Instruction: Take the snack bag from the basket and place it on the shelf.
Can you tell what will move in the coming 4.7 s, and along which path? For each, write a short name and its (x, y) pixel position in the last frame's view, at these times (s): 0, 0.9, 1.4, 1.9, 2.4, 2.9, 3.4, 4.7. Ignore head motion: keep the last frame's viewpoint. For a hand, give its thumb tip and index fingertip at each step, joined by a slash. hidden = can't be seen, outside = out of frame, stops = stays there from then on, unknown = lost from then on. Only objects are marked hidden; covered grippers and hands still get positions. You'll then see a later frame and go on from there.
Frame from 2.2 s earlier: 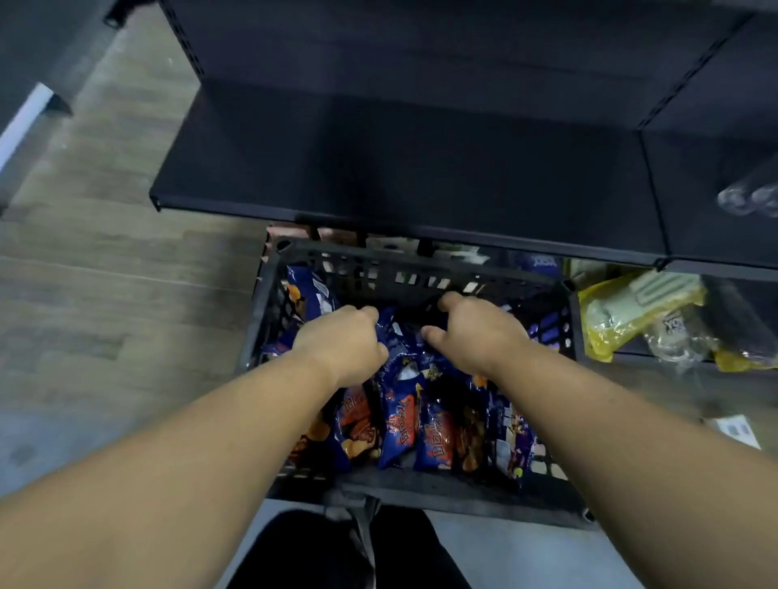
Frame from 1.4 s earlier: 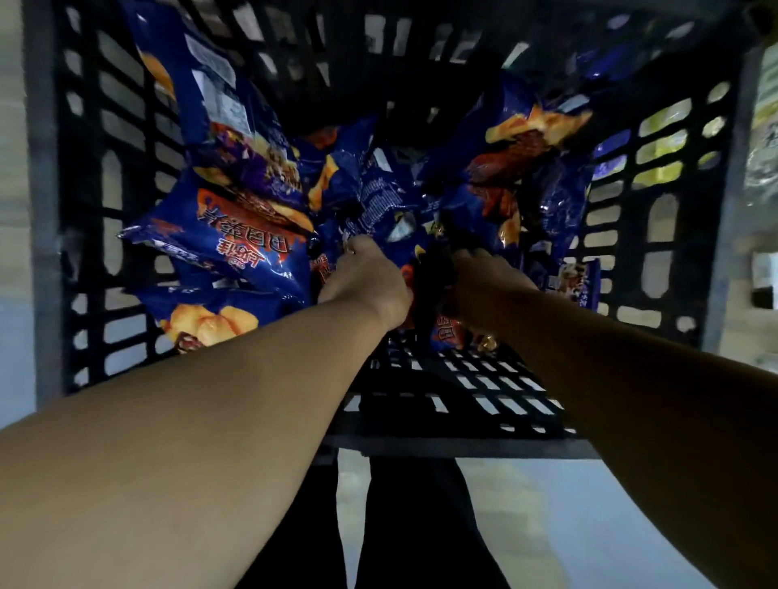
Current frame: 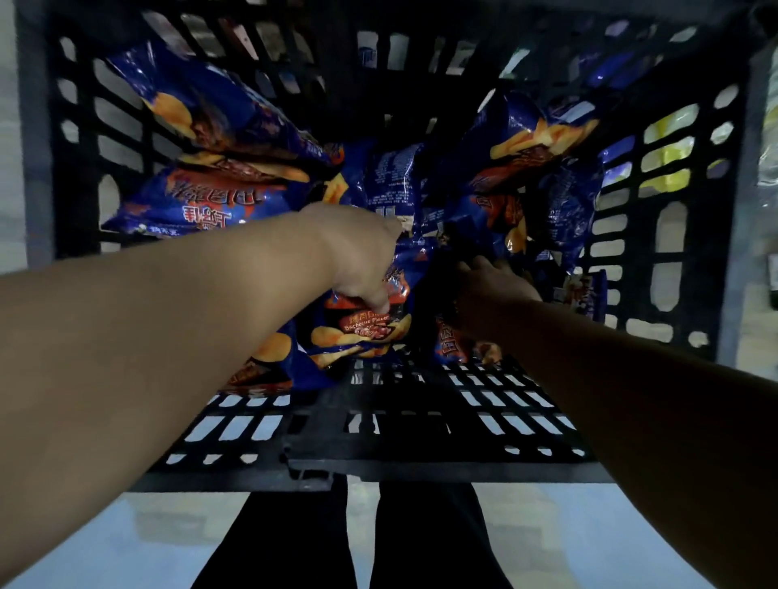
blue chip bag: (362, 310) (344, 284) (349, 286) (353, 288) (402, 226) hidden hidden hidden
blue chip bag: (462, 318) (439, 276) (440, 293) (440, 309) (526, 226) hidden hidden hidden
left hand: (391, 310)/(388, 228) (366, 281)/(376, 202) unknown
right hand: (446, 306)/(449, 265) (454, 258)/(462, 246) unknown

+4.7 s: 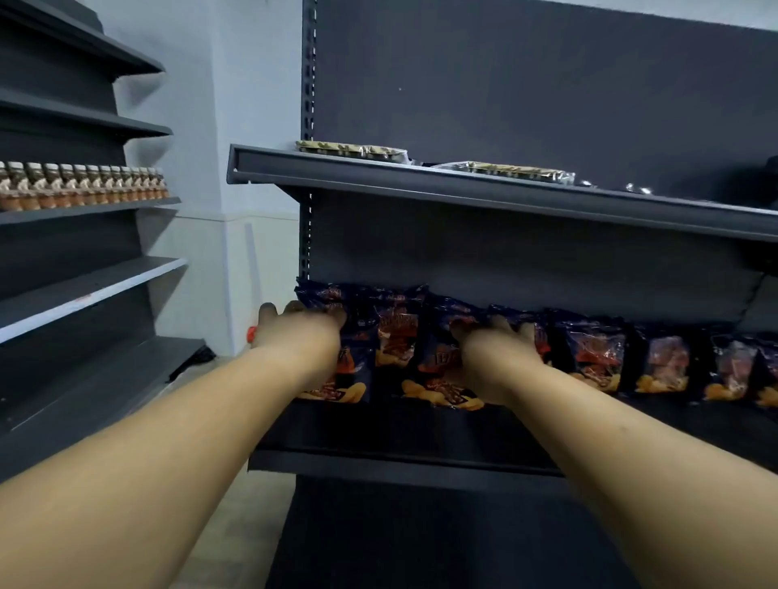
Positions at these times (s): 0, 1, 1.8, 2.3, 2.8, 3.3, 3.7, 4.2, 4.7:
blue chip bag: (331, 368) (325, 344) (322, 340) (331, 339) (331, 340) (316, 340) stops
blue chip bag: (444, 362) (391, 346) stops
left hand: (308, 338)/(340, 313) (329, 322)/(335, 299) (328, 328)/(335, 291) (331, 328)/(339, 292) (329, 341)/(333, 297) (349, 346)/(349, 316) (456, 383)/(444, 367) (610, 497)/(581, 479) outside
right hand: (444, 362)/(442, 324) (385, 337)/(387, 293) (389, 344)/(387, 294) (403, 333)/(399, 302) (394, 340)/(394, 298) (394, 336)/(404, 296) (483, 385)/(491, 343) (631, 507)/(635, 476) outside

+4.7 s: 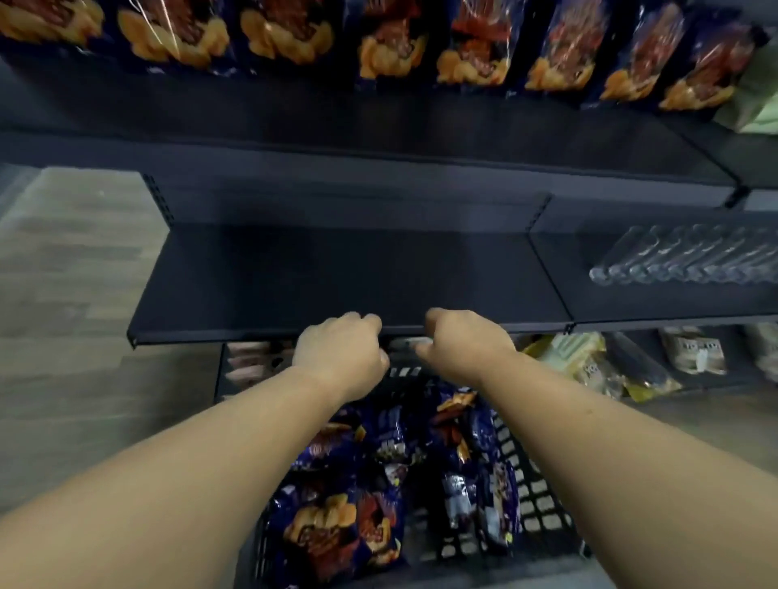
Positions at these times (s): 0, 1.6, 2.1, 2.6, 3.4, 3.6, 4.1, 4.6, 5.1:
blue chip bag: (377, 525) (370, 518) (371, 523) (383, 518) (419, 485) (428, 454) (443, 339) (497, 201) (426, 50)
blue chip bag: hidden (405, 512) (415, 524) (425, 515) (460, 486) (472, 450) (503, 325) (552, 198) (557, 76)
left hand: (386, 339)/(375, 330) (381, 518)/(363, 493) (382, 521)/(371, 479) (389, 521)/(381, 473) (422, 491)/(411, 461) (425, 454)/(416, 423) (422, 337)/(411, 304) (462, 199)/(429, 134) (402, 61)/outside
right hand: (413, 338)/(426, 330) (393, 510)/(401, 497) (426, 503)/(410, 492) (419, 504)/(412, 470) (446, 487)/(444, 449) (455, 457)/(458, 417) (496, 333)/(496, 286) (550, 195)/(558, 138) (563, 65)/(592, 5)

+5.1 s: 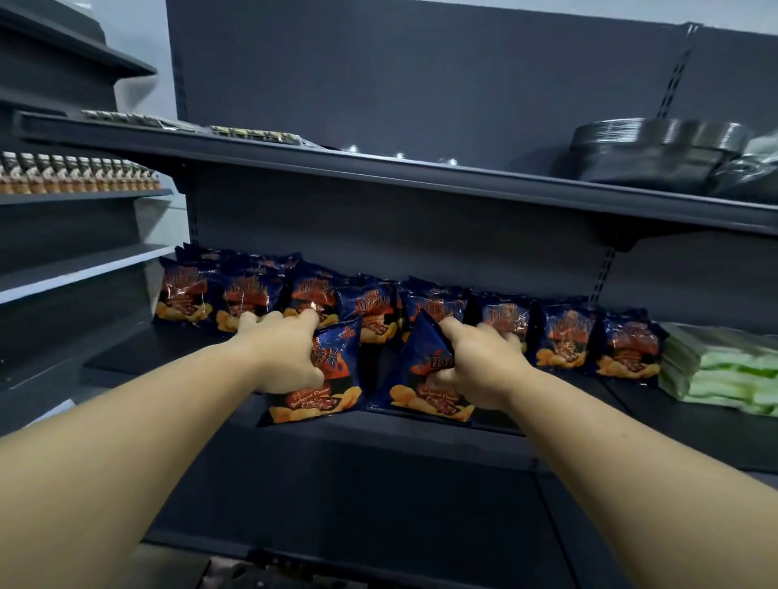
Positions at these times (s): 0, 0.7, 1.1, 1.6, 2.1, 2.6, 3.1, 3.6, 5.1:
blue chip bag: (316, 374) (298, 306) (302, 314) (306, 316) (307, 312) (304, 309) (304, 309) (304, 309) hidden
blue chip bag: (430, 374) (368, 325) (363, 326) (369, 328) (367, 326) (363, 322) (370, 319) (370, 319) hidden
left hand: (323, 367)/(317, 321) (303, 297)/(316, 275) (303, 305)/(318, 285) (305, 310)/(321, 288) (307, 311)/(324, 270) (310, 311)/(321, 269) (330, 297)/(330, 276) (396, 345)/(388, 322) outside
right hand: (425, 371)/(440, 342) (360, 320)/(368, 288) (355, 322)/(358, 292) (367, 320)/(370, 284) (364, 324)/(375, 281) (350, 325)/(369, 276) (347, 313)/(370, 274) (411, 350)/(434, 317) outside

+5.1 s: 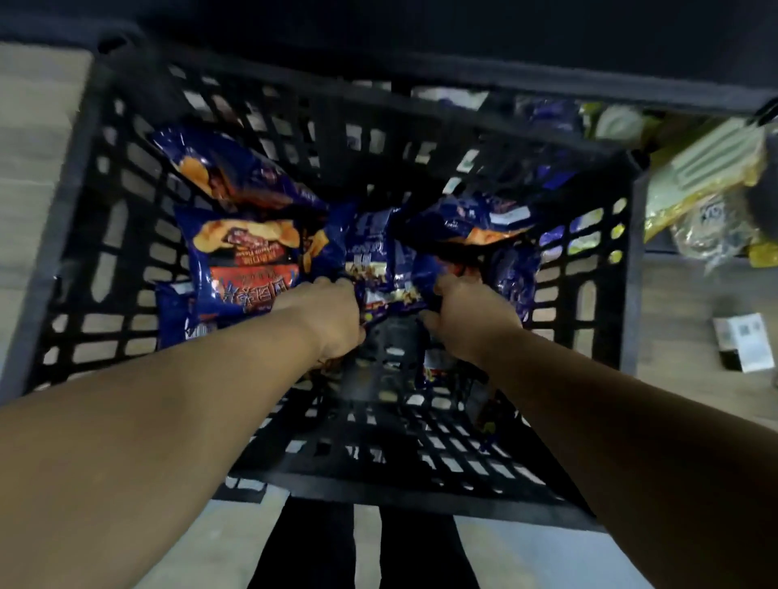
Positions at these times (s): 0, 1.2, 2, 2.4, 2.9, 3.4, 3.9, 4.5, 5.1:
blue chip bag: (322, 340) (331, 343) (323, 354) (321, 359) (309, 363) (303, 363) (300, 364) (417, 16) hidden
blue chip bag: (447, 277) (439, 276) (430, 311) (426, 319) (433, 333) (436, 327) (457, 321) outside hidden
left hand: (363, 325)/(341, 291) (336, 345)/(342, 282) (329, 327)/(297, 312) (338, 343)/(344, 309) (341, 377)/(326, 330) (359, 359)/(339, 310) (363, 346)/(326, 284) outside unknown
right hand: (422, 307)/(438, 282) (443, 283)/(450, 254) (426, 344)/(423, 308) (420, 316)/(413, 265) (432, 310)/(417, 287) (433, 341)/(426, 290) (438, 317)/(446, 270) outside unknown

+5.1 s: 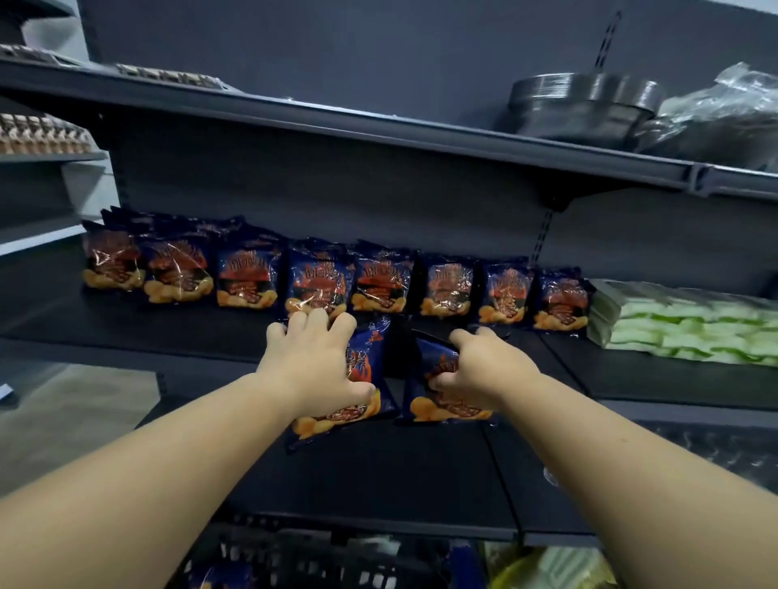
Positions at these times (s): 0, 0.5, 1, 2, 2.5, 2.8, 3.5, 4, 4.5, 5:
blue chip bag: (344, 383) (368, 319) (382, 296) stops
blue chip bag: (447, 383) (466, 332) (456, 307) (441, 306) (444, 305) stops
left hand: (379, 378)/(354, 320) (383, 309)/(374, 268) (405, 296)/(392, 251) (391, 293)/(383, 262) (391, 315)/(374, 278) (389, 312)/(372, 273) (390, 304)/(373, 284) (397, 307)/(386, 315) (352, 400)/(335, 414) (331, 547)/(321, 552)
right hand: (429, 378)/(448, 345) (449, 323)/(470, 295) (439, 298)/(456, 276) (438, 293)/(457, 262) (428, 306)/(439, 268) (425, 306)/(436, 268) (425, 305)/(432, 269) (430, 309)/(433, 306) (362, 412)/(380, 411) (363, 561)/(373, 559)

